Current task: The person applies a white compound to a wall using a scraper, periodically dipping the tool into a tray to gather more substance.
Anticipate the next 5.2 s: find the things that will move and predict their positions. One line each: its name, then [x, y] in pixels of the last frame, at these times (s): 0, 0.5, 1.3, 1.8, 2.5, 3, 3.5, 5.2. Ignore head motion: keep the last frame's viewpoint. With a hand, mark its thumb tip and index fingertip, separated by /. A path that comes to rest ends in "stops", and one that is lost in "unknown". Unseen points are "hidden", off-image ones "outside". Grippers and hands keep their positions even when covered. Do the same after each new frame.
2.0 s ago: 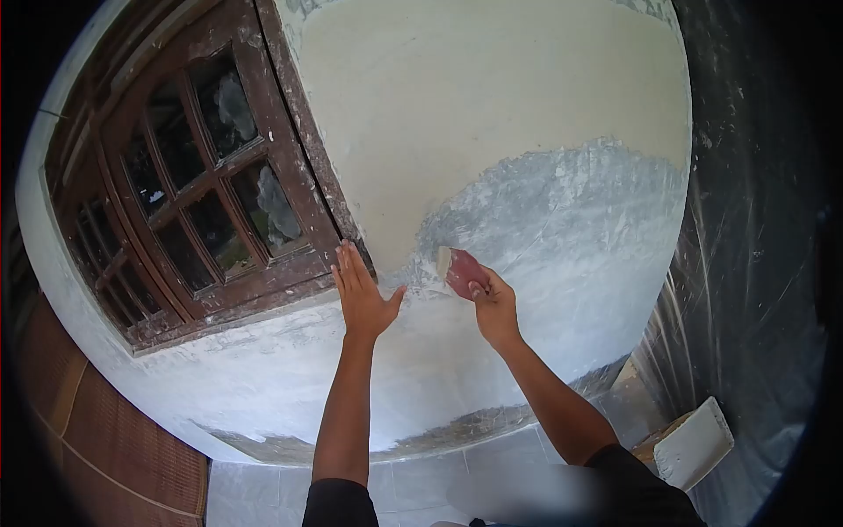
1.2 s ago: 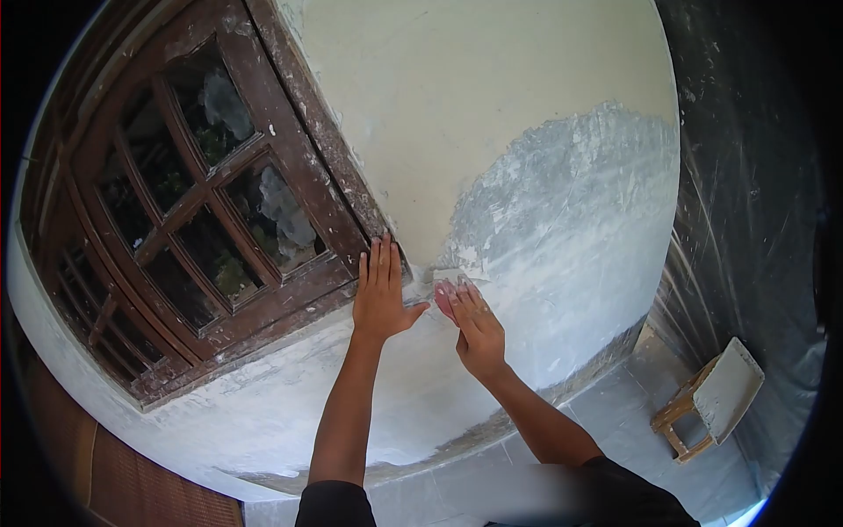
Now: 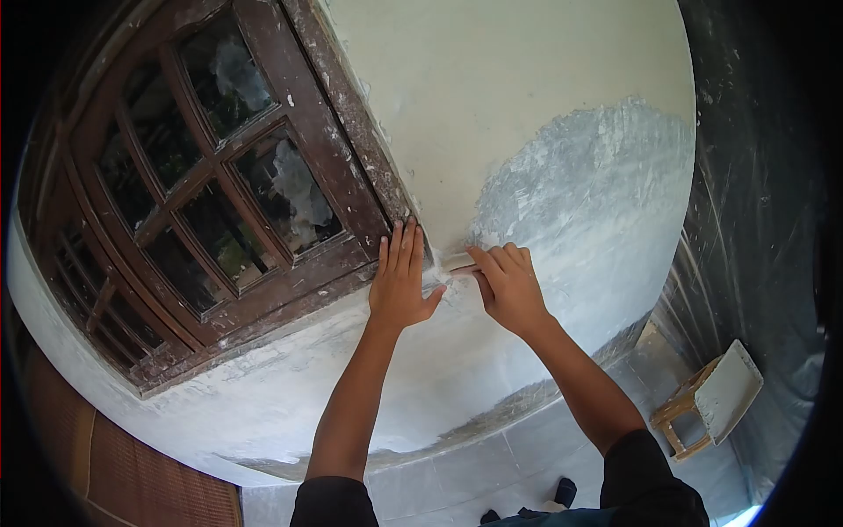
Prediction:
red plastic scraper: [462, 266] [437, 235] [454, 267] [492, 212] [491, 213] [450, 262] [506, 213] [472, 235]
right hand: [489, 272]/[477, 246] [456, 233]/[444, 220] [467, 269]/[462, 257] [499, 214]/[508, 197] [496, 219]/[504, 199] [459, 263]/[458, 244] [512, 213]/[523, 194] [485, 238]/[489, 217]

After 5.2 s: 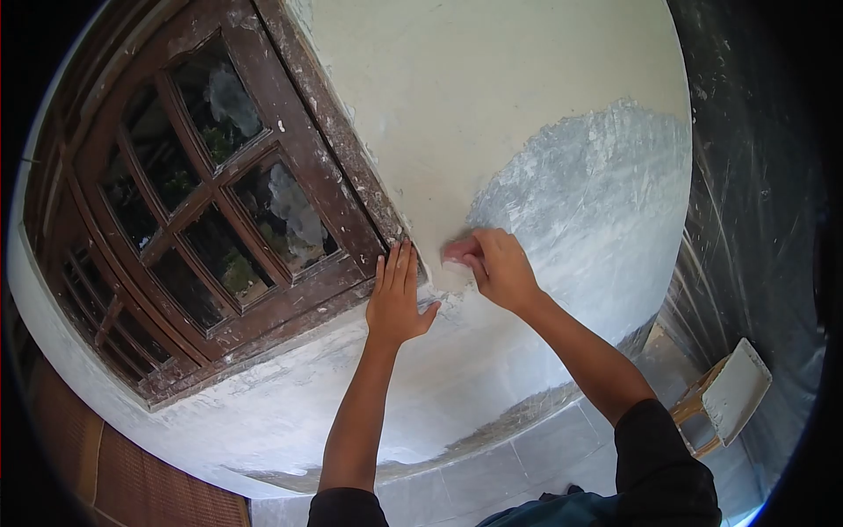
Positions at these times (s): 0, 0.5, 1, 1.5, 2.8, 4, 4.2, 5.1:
red plastic scraper: [462, 250] [502, 215] [470, 260] [473, 258] [447, 257] [479, 246] [454, 288] [488, 231]
right hand: [476, 253]/[478, 232] [497, 225]/[508, 205] [484, 255]/[491, 235] [485, 256]/[488, 238] [463, 249]/[465, 229] [483, 256]/[488, 237] [470, 281]/[470, 265] [489, 240]/[497, 217]

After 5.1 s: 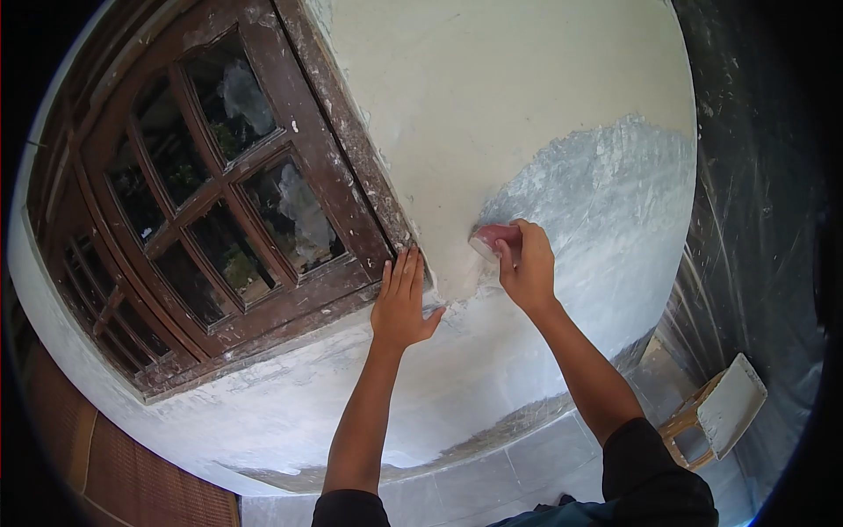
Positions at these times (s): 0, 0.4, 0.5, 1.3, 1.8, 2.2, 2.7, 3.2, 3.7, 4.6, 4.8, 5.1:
red plastic scraper: [495, 241] [504, 245] [470, 282] [457, 287] [505, 267] [478, 278] [483, 256] [504, 230] [510, 235] [469, 269] [498, 220] [506, 215]
right hand: [495, 250]/[504, 227] [502, 252]/[513, 234] [483, 280]/[486, 263] [471, 286]/[476, 267] [501, 270]/[517, 256] [480, 284]/[491, 266] [496, 254]/[500, 230] [506, 238]/[513, 218] [515, 240]/[524, 220] [482, 263]/[482, 244] [499, 233]/[505, 211] [504, 226]/[510, 206]

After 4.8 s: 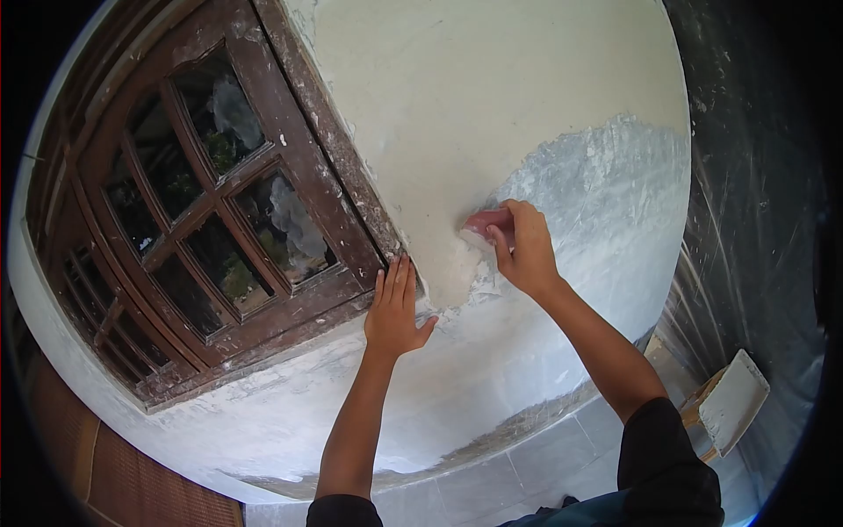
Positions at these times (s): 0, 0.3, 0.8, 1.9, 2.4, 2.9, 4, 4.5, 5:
red plastic scraper: [486, 227] [494, 221] [463, 264] [458, 275] [502, 237] [474, 284] [482, 271] [501, 250] [466, 264]
right hand: [488, 239]/[494, 218] [493, 233]/[498, 212] [473, 265]/[475, 243] [476, 267]/[476, 246] [502, 243]/[515, 223] [486, 279]/[493, 259] [493, 273]/[501, 256] [501, 257]/[513, 237] [481, 263]/[488, 242]

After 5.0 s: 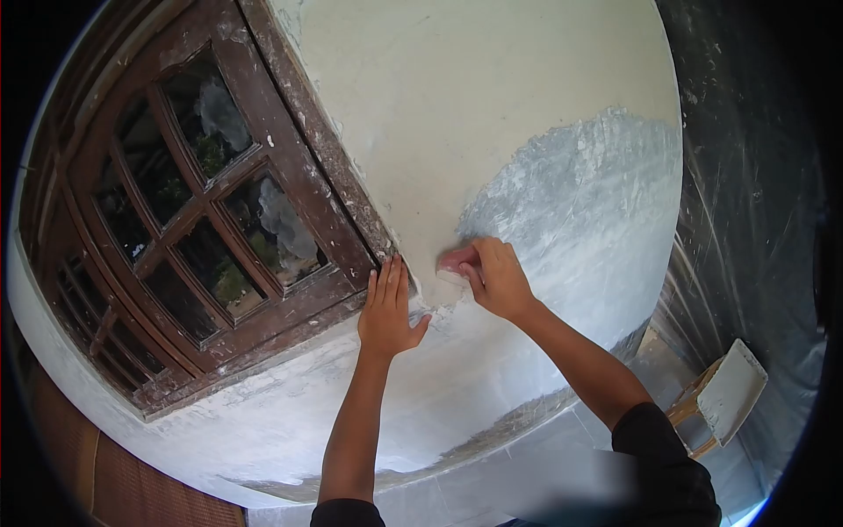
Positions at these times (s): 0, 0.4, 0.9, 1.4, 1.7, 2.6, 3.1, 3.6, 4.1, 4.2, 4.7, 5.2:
red plastic scraper: [458, 261] [490, 238] [470, 268] [485, 267] [473, 282] [579, 301] [678, 321] [723, 364] [738, 396] [737, 399] [750, 393] [745, 415]
right hand: [473, 259]/[479, 238] [496, 239]/[509, 222] [478, 267]/[491, 249] [490, 268]/[507, 251] [485, 278]/[501, 261] [592, 300]/[598, 295] [689, 325]/[693, 319] [730, 369]/[734, 363] [744, 403]/[749, 397] [743, 406]/[748, 401] [756, 398]/[757, 395] [751, 419]/[751, 418]

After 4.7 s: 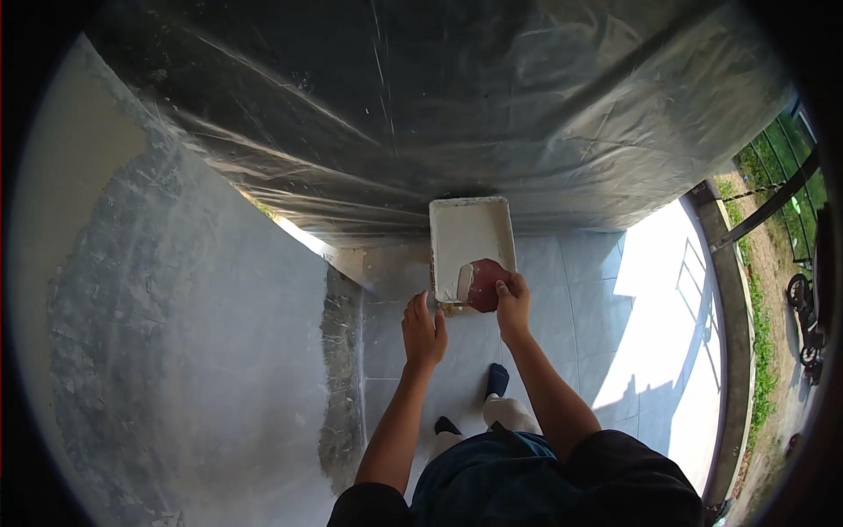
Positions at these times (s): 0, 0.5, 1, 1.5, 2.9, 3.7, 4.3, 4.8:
red plastic scraper: [483, 285] [507, 281] [488, 293] [452, 278] [453, 282] [456, 280] [449, 286] [451, 287]
left hand: [438, 312]/[423, 291] [464, 309]/[453, 291] [460, 334]/[449, 318] [434, 306]/[444, 312] [431, 296]/[448, 301] stops
right hand: [499, 282]/[497, 275] [519, 279]/[518, 274] [501, 293]/[500, 287] [458, 277]/[454, 272] [456, 274]/[448, 269] [462, 274]/[456, 269] [452, 276]/[444, 270] [453, 276]/[443, 272]

